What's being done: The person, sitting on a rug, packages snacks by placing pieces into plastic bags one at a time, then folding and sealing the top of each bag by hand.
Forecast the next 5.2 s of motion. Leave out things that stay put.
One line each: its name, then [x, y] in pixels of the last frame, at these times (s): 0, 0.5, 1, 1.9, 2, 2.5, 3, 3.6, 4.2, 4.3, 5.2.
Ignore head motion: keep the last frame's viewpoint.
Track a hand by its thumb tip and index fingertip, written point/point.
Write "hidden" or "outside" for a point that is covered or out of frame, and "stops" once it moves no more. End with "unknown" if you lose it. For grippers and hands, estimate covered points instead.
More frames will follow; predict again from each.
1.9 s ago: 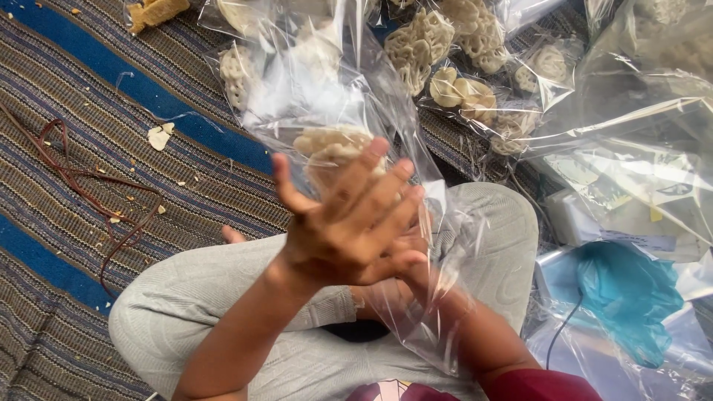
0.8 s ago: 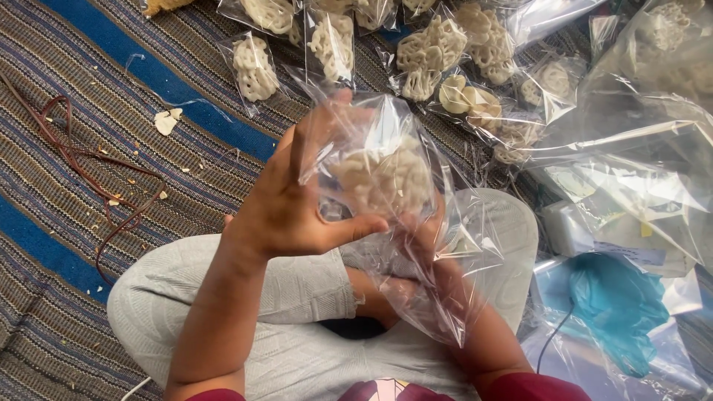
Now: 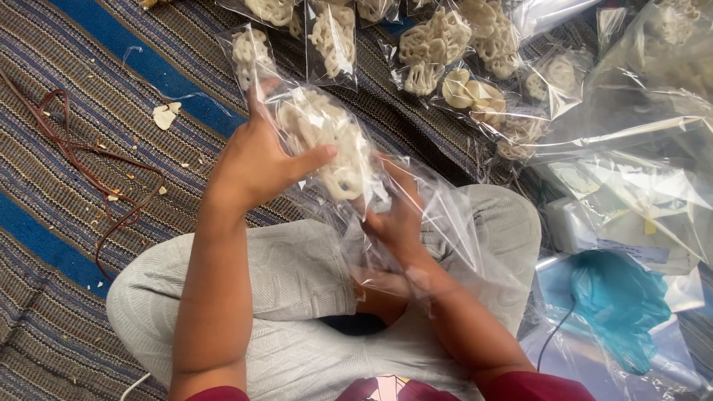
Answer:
large clear plastic bag: [384, 200] [375, 171] [382, 153] [401, 148] [405, 148] [388, 153] [388, 153] [388, 153] [384, 150] [386, 151] [374, 159]
small packet of white crackers: [326, 143] [326, 124] [350, 102] [354, 106] [354, 106] [354, 106] [354, 106] [354, 106] [354, 106] [354, 106] [360, 107]
small packet of white lattice crackers: [332, 40] [332, 40] [332, 40] [332, 40] [332, 40] [332, 40] [326, 32] [482, 61] [572, 128] [579, 131] [559, 128]
left hand: [334, 151]/[275, 84] [324, 101]/[279, 103] [301, 168]/[289, 154] [346, 107]/[342, 85] [349, 109]/[343, 85] [340, 112]/[339, 81] [344, 116]/[343, 89] [340, 104]/[318, 67] [319, 132]/[306, 126] [311, 131]/[301, 128] [342, 104]/[324, 50]
right hand: [348, 197]/[377, 161] [354, 164]/[355, 166] [361, 123]/[376, 133] [389, 129]/[395, 141] [401, 138]/[406, 139] [509, 158]/[516, 130] [305, 74]/[333, 82] [518, 99]/[541, 71] [587, 142]/[573, 144] [596, 139]/[578, 142] [568, 135]/[559, 138]

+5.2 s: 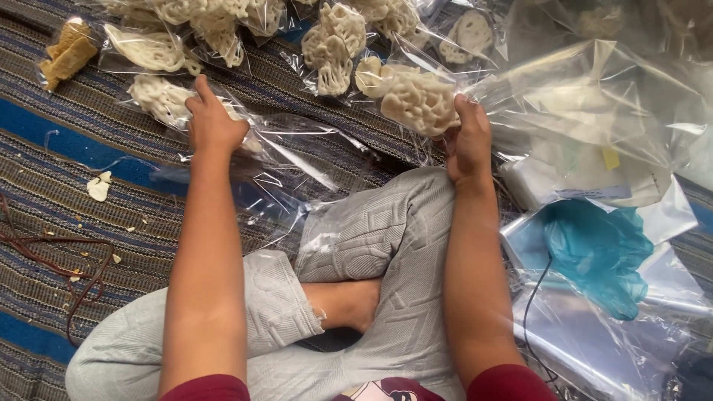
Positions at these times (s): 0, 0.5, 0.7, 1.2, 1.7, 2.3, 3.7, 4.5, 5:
large clear plastic bag: [284, 173] [309, 148] stops
small packet of white crackers: [236, 130] [263, 113] stops
small packet of white lattice crackers: [418, 100] [397, 90] [368, 96] [292, 182] [289, 196] [283, 206] [278, 202] [324, 232] [304, 222]
left hand: [244, 126]/[203, 80] [246, 168]/[203, 148] [247, 187]/[220, 166] [227, 172]/[238, 170] [247, 186]/[246, 184] [261, 213]/[269, 213] [203, 173]/[215, 176] [282, 190]/[272, 180] [275, 184]/[266, 181]
right hand: [461, 96]/[458, 100] [450, 99]/[450, 95] [425, 100]/[426, 93] [335, 148]/[330, 146] [321, 177]/[315, 157] [310, 202]/[312, 191] [325, 181]/[335, 176] [309, 190]/[306, 182] [313, 170]/[311, 178]

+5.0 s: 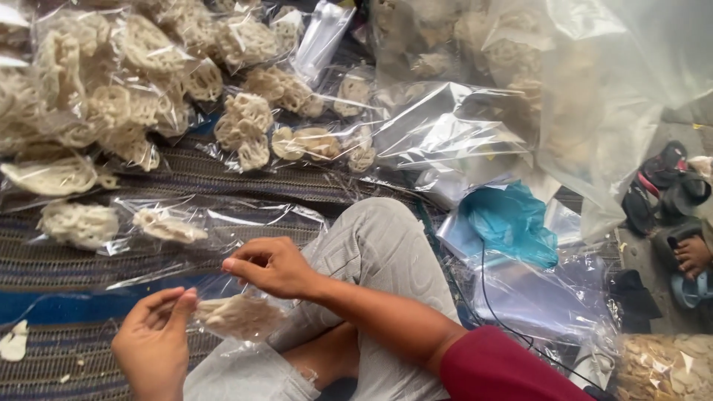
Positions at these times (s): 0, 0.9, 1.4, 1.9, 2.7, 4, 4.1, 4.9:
small packet of white lattice crackers: [239, 315] [222, 325] [233, 301] [227, 274] [206, 286] [214, 288] [197, 290] [220, 287]
left hand: [193, 291]/[182, 291] [188, 280]/[191, 283] [220, 285]/[219, 283] [182, 281]/[184, 284] [180, 288]/[185, 286] [165, 279]/[171, 286] [121, 287]/[135, 292] [141, 280]/[154, 261]
right hand: [225, 265]/[227, 272] [238, 270]/[232, 272] [248, 255]/[241, 246] [251, 224]/[250, 218] [219, 265]/[218, 265] [226, 265]/[229, 263] [234, 258]/[237, 255] [241, 268]/[238, 265]

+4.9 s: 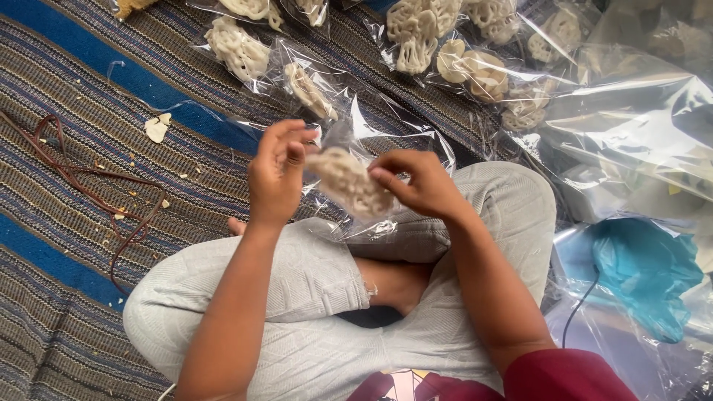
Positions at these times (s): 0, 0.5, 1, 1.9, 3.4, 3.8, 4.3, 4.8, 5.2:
small packet of white lattice crackers: [349, 183] [340, 184] [351, 192] [350, 188] [359, 167] [361, 166] [360, 156] [352, 162] [345, 167]
left hand: [298, 139]/[304, 126] [312, 144]/[313, 139] [322, 147]/[325, 149] [332, 157]/[330, 163] [341, 159]/[335, 160] [332, 156]/[324, 156] [308, 142]/[312, 140] [325, 157]/[330, 152] [310, 161]/[317, 160]
right hand: [372, 175]/[368, 170] [368, 192]/[362, 167] [377, 152]/[375, 148] [400, 149]/[401, 153] [382, 150]/[383, 143] [400, 135]/[399, 130] [422, 122]/[418, 123] [367, 156]/[367, 140] [375, 152]/[375, 151]

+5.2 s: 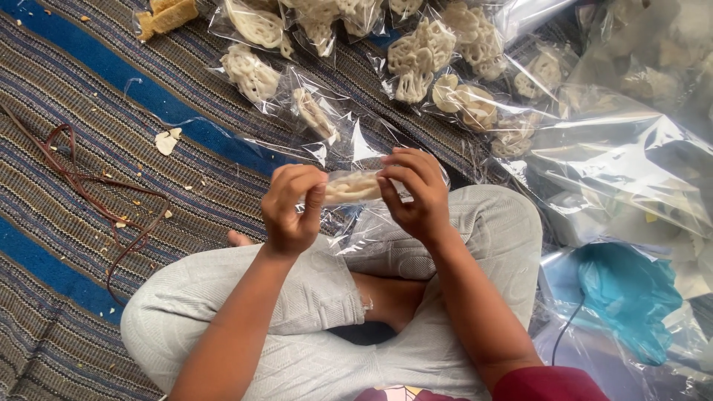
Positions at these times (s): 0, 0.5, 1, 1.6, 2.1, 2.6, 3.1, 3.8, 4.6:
small packet of white lattice crackers: [352, 188] [325, 172] [355, 181] [355, 180] [355, 181] [347, 188] [353, 216] [342, 211] [352, 205]
left hand: [320, 181]/[327, 180] [254, 161]/[269, 157] [299, 164]/[299, 148] [316, 173]/[320, 174] [314, 178]/[317, 179] [288, 164]/[293, 162] [335, 182]/[323, 162] [332, 177]/[328, 174] [342, 183]/[341, 185]
right hand: [380, 175]/[380, 175] [431, 153]/[424, 160] [404, 162]/[400, 153] [387, 173]/[391, 155] [389, 172]/[391, 172] [428, 156]/[423, 157] [363, 203]/[359, 196] [371, 188]/[371, 164] [412, 161]/[411, 150]

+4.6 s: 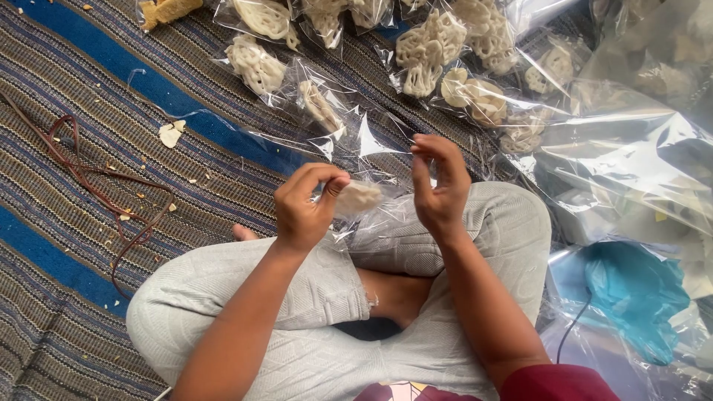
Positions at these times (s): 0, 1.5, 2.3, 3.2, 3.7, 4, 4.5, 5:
small packet of white lattice crackers: [355, 198] [351, 189] [347, 178] [351, 171] [359, 186] [357, 189] [340, 177] [335, 170]
left hand: [346, 176]/[344, 178] [298, 159]/[312, 166] [312, 156]/[312, 159] [301, 150]/[305, 155] [342, 179]/[341, 178] [347, 190]/[345, 190] [289, 172]/[295, 171] [249, 142]/[262, 146]
right hand: [417, 154]/[416, 142] [381, 175]/[385, 168] [403, 161]/[403, 149] [419, 145]/[412, 145] [377, 180]/[375, 165] [368, 185]/[368, 185] [404, 165]/[405, 161] [431, 148]/[419, 158]

